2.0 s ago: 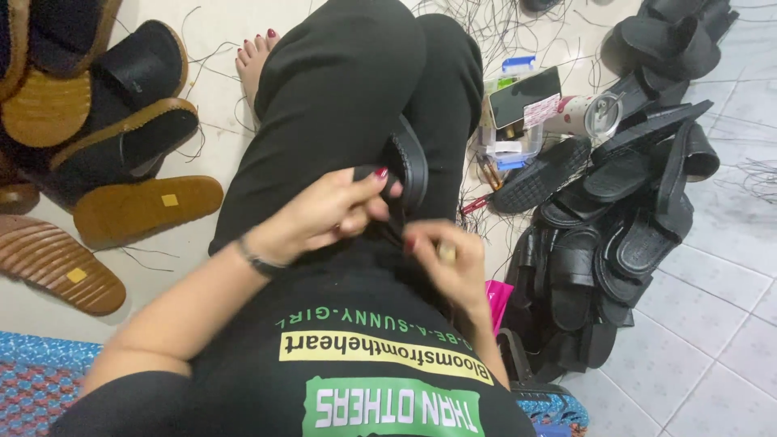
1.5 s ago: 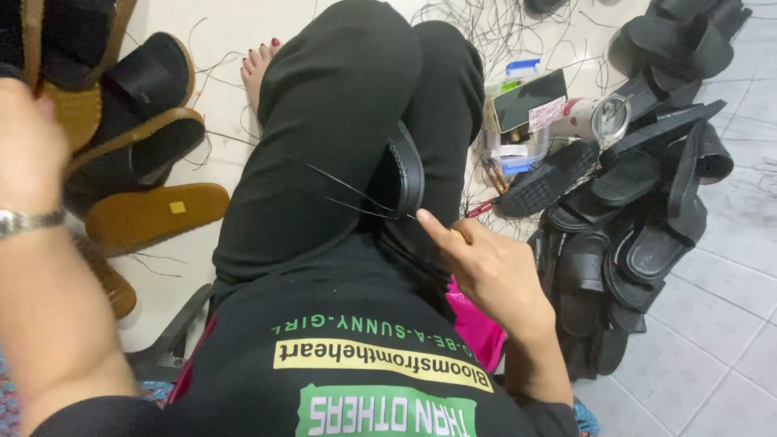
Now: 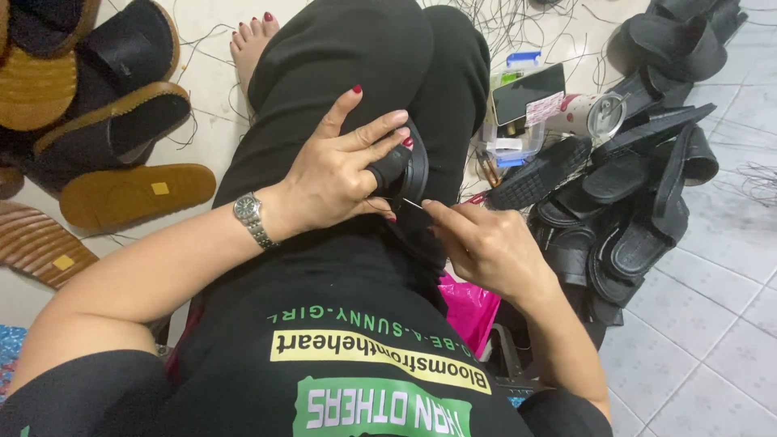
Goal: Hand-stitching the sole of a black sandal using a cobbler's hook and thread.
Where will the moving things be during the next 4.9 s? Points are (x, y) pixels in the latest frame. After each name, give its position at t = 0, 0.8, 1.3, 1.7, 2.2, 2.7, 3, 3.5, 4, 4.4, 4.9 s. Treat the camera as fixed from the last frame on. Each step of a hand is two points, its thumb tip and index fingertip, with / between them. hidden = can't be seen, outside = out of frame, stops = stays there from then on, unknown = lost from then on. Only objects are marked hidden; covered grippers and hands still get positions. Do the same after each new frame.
black sandal: (410, 164) (413, 159) (413, 159) (413, 159) (413, 159) (415, 171) (411, 169) (417, 166) (431, 168) (431, 166) (430, 157)
wooden-handled cobbler's hook: (437, 216) (433, 225) (429, 217) (435, 223) (473, 251) (478, 276) (467, 268) (467, 262) (465, 258) (472, 249) (702, 276)
black thread: (393, 200) (393, 211) (395, 204) (399, 210) (423, 224) (428, 258) (412, 244) (420, 245) (415, 238) (410, 226) (385, 202)
left hand: (394, 206)/(371, 182) (380, 231)/(389, 220) (389, 204)/(386, 199) (384, 225)/(384, 209) (397, 239)/(408, 216) (401, 233)/(378, 216) (388, 222)/(394, 205) (392, 220)/(402, 188) (402, 220)/(409, 187) (381, 239)/(374, 228) (87, 42)/(42, 30)
right hand: (444, 231)/(431, 202) (434, 238)/(425, 216) (426, 222)/(429, 208) (436, 228)/(431, 214) (478, 276)/(452, 223) (485, 304)/(464, 253) (427, 260)/(431, 256) (421, 279)/(431, 250) (427, 266)/(427, 269) (450, 252)/(440, 246) (679, 254)/(702, 257)

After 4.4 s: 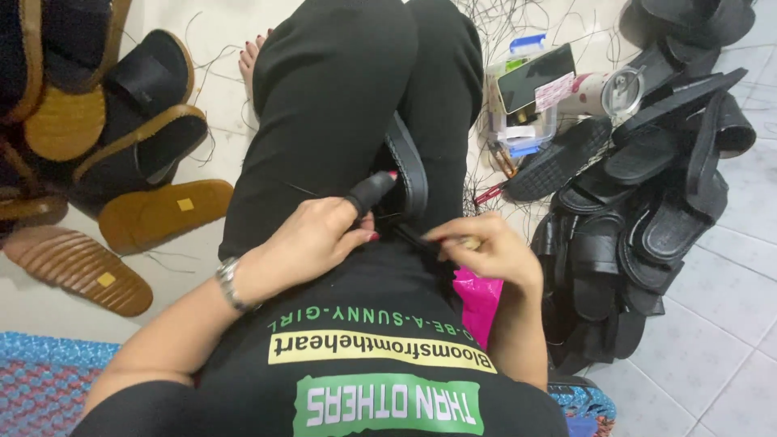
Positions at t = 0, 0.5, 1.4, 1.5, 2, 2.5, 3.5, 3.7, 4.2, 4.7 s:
black sandal: (406, 164) (395, 155) (395, 155) (395, 155) (395, 155) (395, 155) (388, 154) (389, 153) (394, 155) (395, 150)
wooden-handled cobbler's hook: (465, 244) (716, 255) (442, 230) (443, 229) (441, 218) (440, 223) (424, 215) stops
black thread: (401, 226) (370, 204) (391, 220) (396, 217) (394, 200) (342, 193) (367, 209) stops
left hand: (372, 241)/(364, 230) (82, 80)/(40, 73) (370, 220)/(330, 231) (385, 210)/(352, 229) (377, 160)/(389, 174) (59, 104)/(40, 108) (404, 176)/(362, 161) (403, 178)/(362, 161) (405, 174)/(365, 162) (406, 181)/(359, 154)
right hand: (443, 248)/(433, 243) (689, 233)/(713, 235) (410, 232)/(412, 222) (409, 220)/(409, 225) (405, 206)/(406, 216) (436, 242)/(413, 202) (429, 230)/(403, 203) (423, 226)/(405, 201) (429, 233)/(412, 208) (417, 227)/(411, 199)

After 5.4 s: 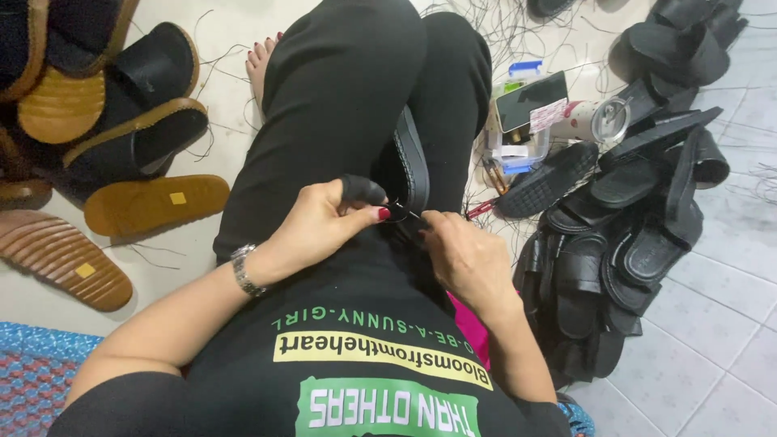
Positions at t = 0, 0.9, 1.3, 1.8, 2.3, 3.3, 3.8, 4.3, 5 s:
black sandal: (410, 160) (393, 162) (402, 163) (402, 163) (402, 163) (402, 163) (402, 110) (415, 139) (414, 134)
wooden-handled cobbler's hook: (430, 225) (468, 270) (487, 251) (394, 266) (569, 255) (446, 207) (432, 182) (433, 286) (461, 219)
black thread: (396, 212) (407, 242) (426, 242) (383, 227) (366, 196) (396, 193) (393, 195) (389, 197) (401, 201)
left hand: (380, 216)/(382, 197) (385, 219)/(389, 183) (399, 216)/(397, 206) (385, 215)/(356, 232) (294, 180)/(304, 162) (377, 146)/(371, 171) (385, 199)/(367, 215) (332, 202)/(350, 188) (402, 209)/(401, 162)
right hand: (429, 233)/(425, 213) (425, 262)/(432, 255) (457, 246)/(460, 249) (384, 231)/(376, 231) (551, 231)/(552, 208) (412, 196)/(415, 203) (409, 166)/(415, 122) (432, 288)/(405, 259) (455, 234)/(432, 195)

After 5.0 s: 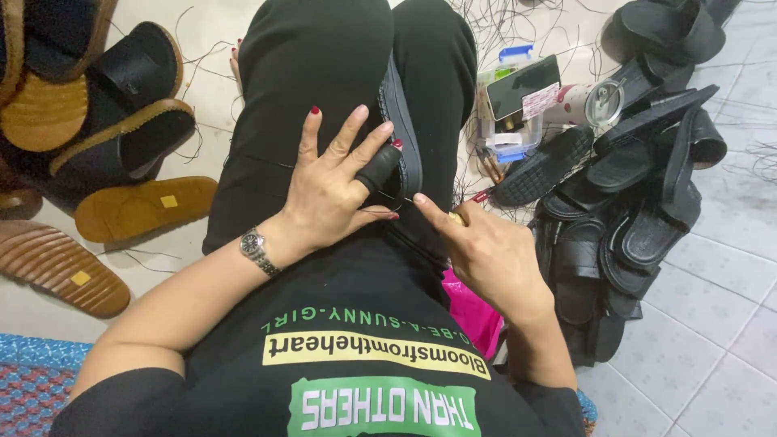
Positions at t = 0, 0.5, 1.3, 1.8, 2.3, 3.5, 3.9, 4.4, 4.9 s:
black sandal: (402, 131) (396, 131) (390, 136) (388, 141) (383, 137) (395, 146) stops
wooden-handled cobbler's hook: (452, 218) (440, 217) (426, 214) (427, 221) (417, 220) (469, 269) (460, 263) (465, 245) (699, 267)
black thread: (391, 200) (391, 200) hidden hidden hidden (409, 240) (405, 237) (406, 223) (362, 203)
left hand: (392, 208)/(390, 160) (399, 208)/(385, 162) (394, 209)/(377, 166) (391, 217)/(372, 174) (385, 224)/(370, 176) (376, 218)/(380, 197) (382, 218)/(381, 196) (379, 220)/(371, 220) (157, 104)/(131, 131)
right hand: (446, 234)/(421, 195) (446, 230)/(409, 196) (432, 226)/(409, 205) (426, 233)/(415, 215) (413, 228)/(403, 208) (434, 266)/(433, 253) (418, 263)/(424, 259) (440, 246)/(429, 239) (696, 238)/(704, 240)

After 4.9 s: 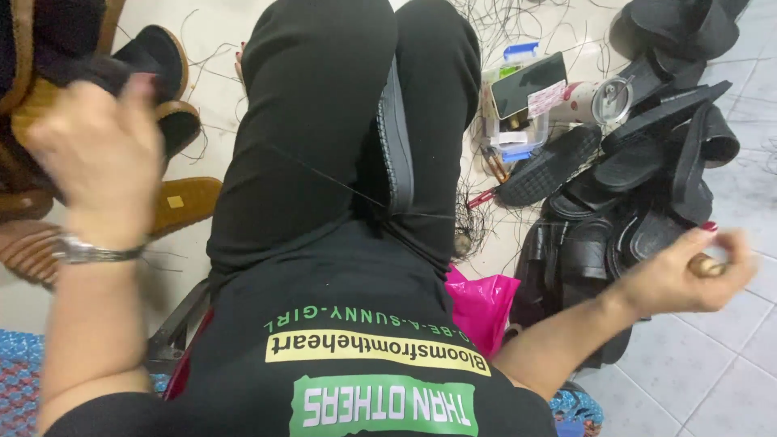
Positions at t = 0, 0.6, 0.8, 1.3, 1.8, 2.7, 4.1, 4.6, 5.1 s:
wooden-handled cobbler's hook: (704, 266) (436, 229) (434, 215) (447, 268) (439, 217) (425, 213) (427, 226) (468, 262) (490, 238)
black thread: (364, 197) (393, 211) (393, 195) (340, 188) (380, 206) (380, 206) (384, 212) (409, 238) (429, 229)
left hand: (163, 96)/(138, 122) (372, 184)/(357, 196) (375, 165)/(379, 179) (228, 162)/(237, 162) (380, 220)/(381, 150) (391, 211)/(369, 171) (366, 229)/(367, 219) (379, 217)/(380, 196) (394, 211)/(390, 203)
right hand: (701, 237)/(709, 239) (402, 215)/(403, 223) (405, 202)/(406, 211) (422, 276)/(398, 246) (433, 236)/(410, 194) (431, 226)/(417, 202) (433, 232)/(411, 214) (426, 259)/(431, 251) (455, 237)/(462, 247)

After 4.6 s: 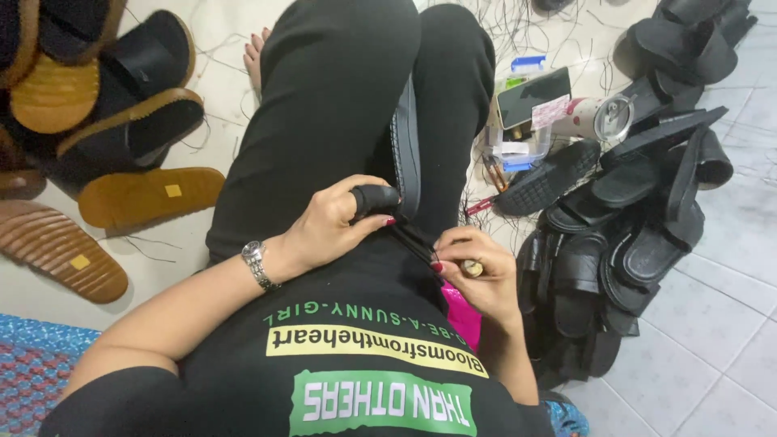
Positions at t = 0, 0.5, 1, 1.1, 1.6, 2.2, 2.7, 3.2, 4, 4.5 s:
black sandal: (404, 148) (415, 142) (415, 142) (415, 142) (415, 142) (415, 142) (428, 70) (424, 94) (424, 94) (417, 87)
wooden-handled cobbler's hook: (472, 268) (493, 245) (404, 260) (510, 262) (454, 242) (485, 194) (442, 165) (446, 219) (451, 214) (442, 209)
black thread: (415, 242) (434, 234) (386, 219) (402, 214) (413, 230) (339, 180) (301, 154) (405, 197) (338, 178) (397, 194)
left hand: (386, 219)/(388, 198) (402, 214)/(398, 206) (378, 203)/(349, 215) (338, 176)/(306, 194) (392, 212)/(366, 211) (270, 113)/(220, 80) (397, 216)/(361, 213) (391, 166)/(370, 180) (144, 78)/(120, 90) (405, 194)/(383, 162)
right hand: (430, 264)/(436, 255) (458, 243)/(465, 254) (409, 225)/(413, 227) (510, 226)/(528, 231) (434, 248)/(434, 212) (461, 172)/(476, 129) (405, 152)/(445, 96) (411, 202)/(413, 212) (447, 234)/(430, 196) (438, 219)/(412, 191)

